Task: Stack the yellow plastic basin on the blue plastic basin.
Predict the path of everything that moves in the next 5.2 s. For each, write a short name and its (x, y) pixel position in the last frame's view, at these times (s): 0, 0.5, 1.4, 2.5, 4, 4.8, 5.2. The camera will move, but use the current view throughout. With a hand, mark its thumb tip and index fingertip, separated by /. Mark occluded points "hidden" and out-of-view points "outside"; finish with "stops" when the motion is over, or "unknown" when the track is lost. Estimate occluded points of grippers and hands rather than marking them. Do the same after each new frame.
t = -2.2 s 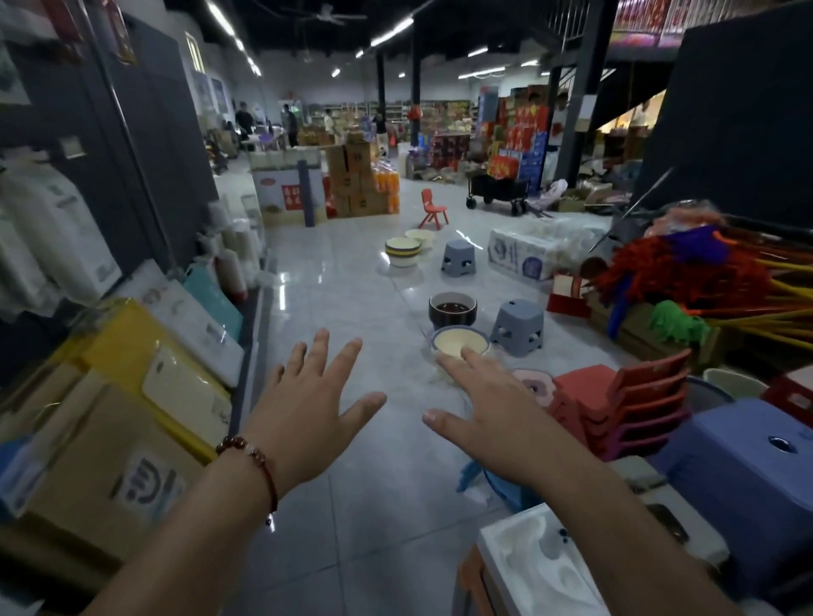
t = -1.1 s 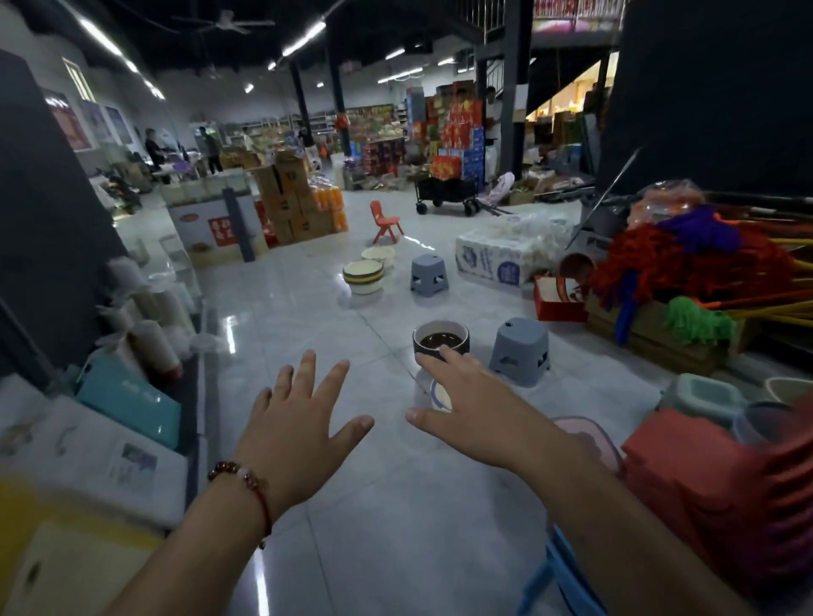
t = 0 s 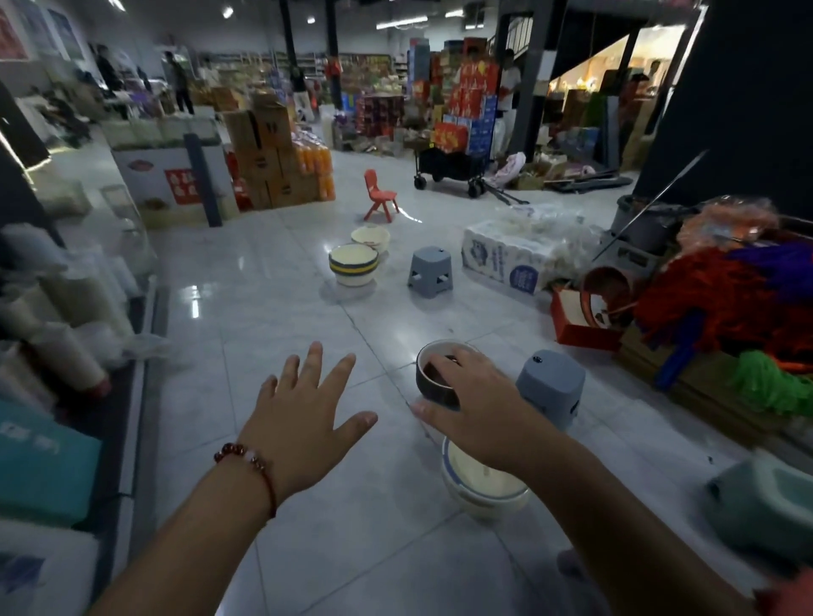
left hand: (374, 405)/(351, 343) (346, 328)/(334, 293) (330, 246)/(320, 238) (325, 213)/(322, 205) (329, 201)/(326, 201) (335, 256)/(330, 267) (334, 257)/(338, 259)
right hand: (412, 399)/(426, 351) (374, 321)/(388, 294) (350, 249)/(359, 236) (345, 212)/(352, 207) (347, 196)/(353, 198) (369, 259)/(372, 266) (371, 259)/(371, 264)

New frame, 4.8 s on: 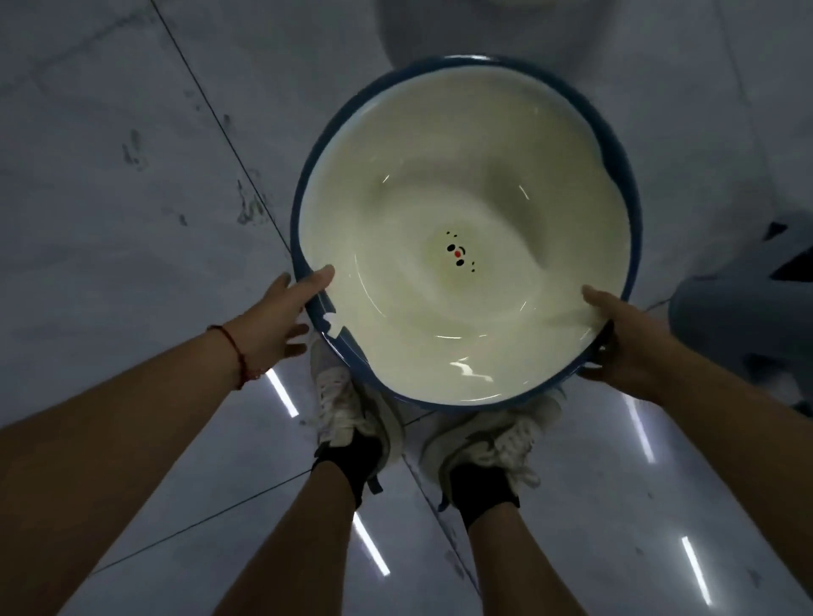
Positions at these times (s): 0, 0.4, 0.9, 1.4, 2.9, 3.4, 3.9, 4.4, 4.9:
stack of blue- and yellow-rimmed basins: (465, 235) (459, 219) (620, 33) hidden hidden hidden hidden hidden hidden
left hand: (338, 265)/(319, 285) (328, 240)/(356, 248) unknown
right hand: (575, 290)/(571, 309) (583, 271)/(562, 274) outside unknown

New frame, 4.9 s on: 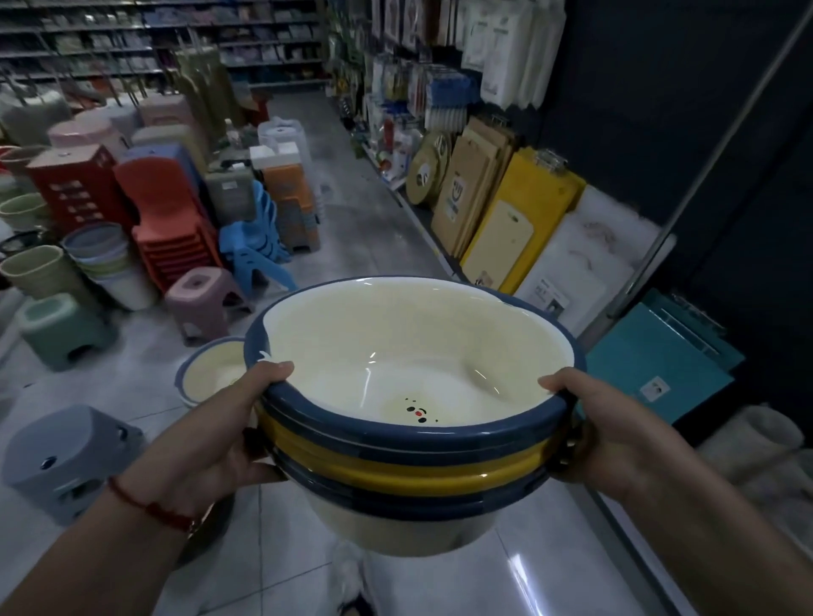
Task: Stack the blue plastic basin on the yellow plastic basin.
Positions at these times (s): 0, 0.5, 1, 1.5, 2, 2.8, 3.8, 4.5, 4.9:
stack of blue- and yellow-rimmed basins: (413, 404) (368, 284) (352, 225) (389, 190) (376, 162) (348, 110) (349, 105) (339, 91) (342, 81)
left hand: (298, 375)/(301, 377) (295, 262)/(301, 280) (295, 198)/(298, 222) (347, 174)/(344, 193) (335, 155)/(335, 171) (317, 98)/(318, 115) (323, 96)/(323, 112) (317, 81)/(319, 92) (323, 75)/(326, 80)
right hand: (532, 388)/(544, 395) (438, 262)/(451, 275) (411, 198)/(426, 222) (433, 169)/(437, 185) (412, 139)/(414, 150) (379, 96)/(381, 102) (371, 93)/(372, 98) (359, 82)/(362, 87) (359, 74)/(361, 79)

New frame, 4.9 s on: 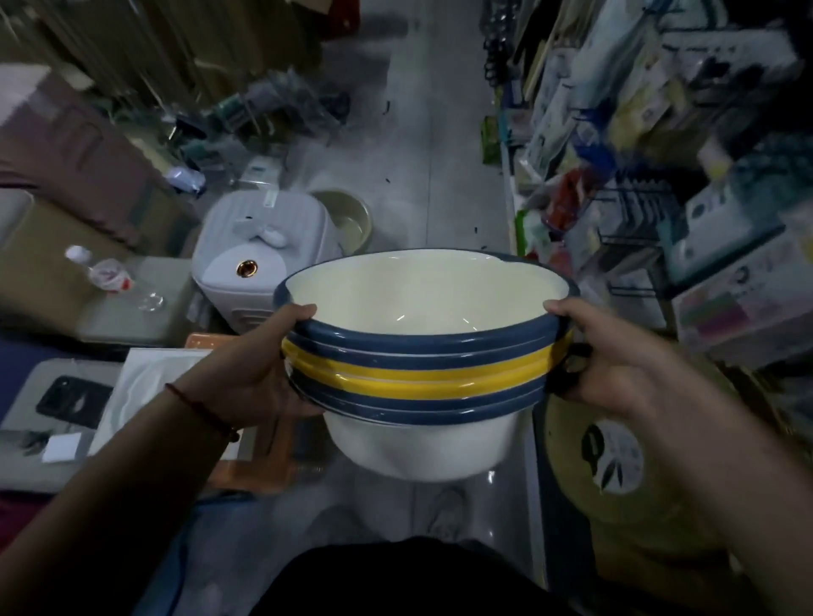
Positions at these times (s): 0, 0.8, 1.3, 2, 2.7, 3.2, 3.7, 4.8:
stack of blue- and yellow-rimmed basins: (426, 352) (400, 152) (386, 86) (317, 56) (284, 135) (301, 203) (318, 225) (277, 31)
left hand: (324, 314)/(337, 342) (319, 78)/(329, 102) (327, 36)/(332, 62) (267, 45)/(274, 60) (259, 135)/(268, 162) (310, 210)/(307, 224) (333, 237)/(328, 244) outside
right hand: (535, 308)/(535, 318) (468, 86)/(470, 87) (440, 27)/(443, 33) (343, 4)/(346, 0) (297, 95)/(295, 98) (327, 166)/(315, 166) (345, 189)/(340, 183) outside

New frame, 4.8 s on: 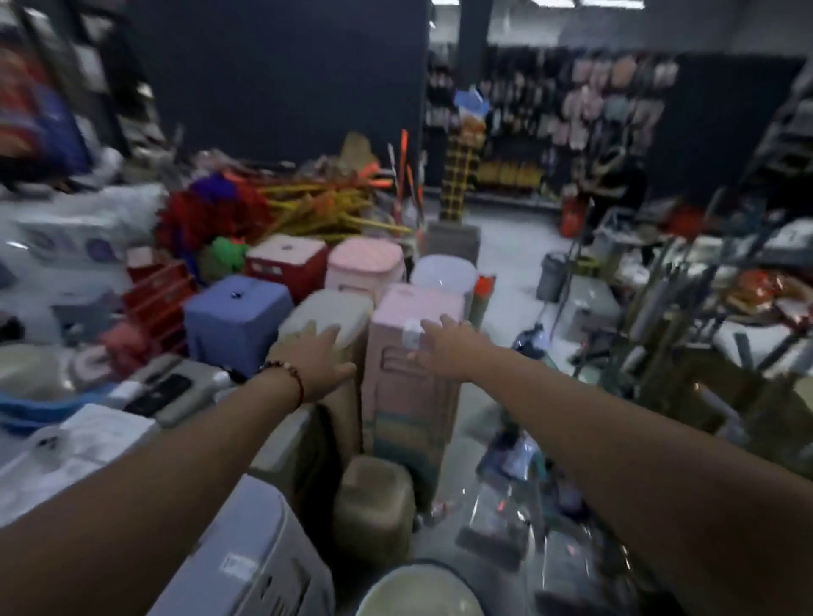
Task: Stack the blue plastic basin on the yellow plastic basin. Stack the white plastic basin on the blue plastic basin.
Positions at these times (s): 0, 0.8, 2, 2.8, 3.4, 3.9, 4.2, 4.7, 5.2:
left hand: (355, 364)/(339, 326) outside outside outside outside outside outside outside outside
right hand: (409, 354)/(423, 319) outside outside outside outside outside outside outside outside

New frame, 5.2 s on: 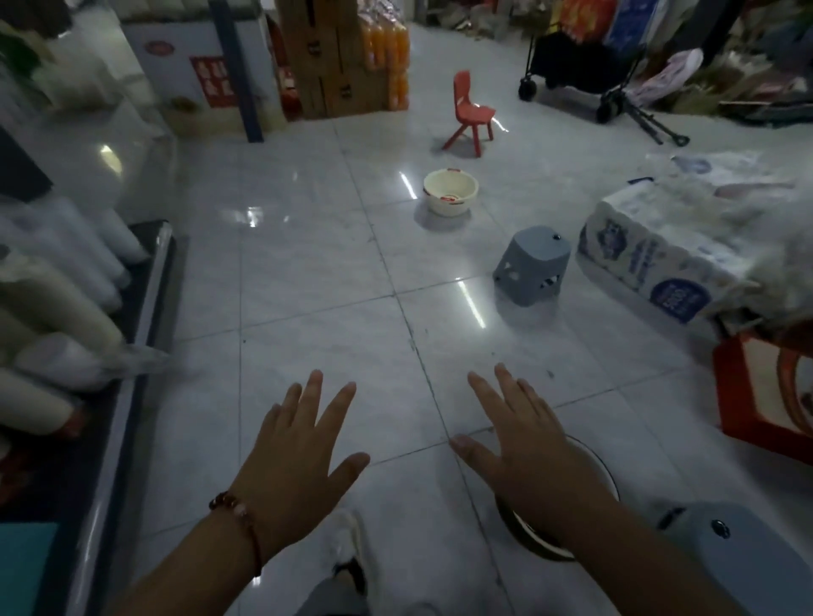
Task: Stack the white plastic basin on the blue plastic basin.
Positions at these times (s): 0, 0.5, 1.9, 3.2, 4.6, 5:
white basin with red handles: (450, 192) (450, 192) (450, 192) (450, 192) (478, 94) (508, 41)
left hand: (369, 450)/(346, 373) (367, 247)/(356, 208) (424, 91)/(418, 97) (434, 131)/(431, 130) (458, 84)/(458, 90) (486, 32)/(487, 39)
right hand: (448, 431)/(471, 362) (405, 239)/(424, 207) (452, 92)/(462, 87) (465, 133)/(471, 132) (492, 99)/(493, 103) (505, 44)/(508, 50)

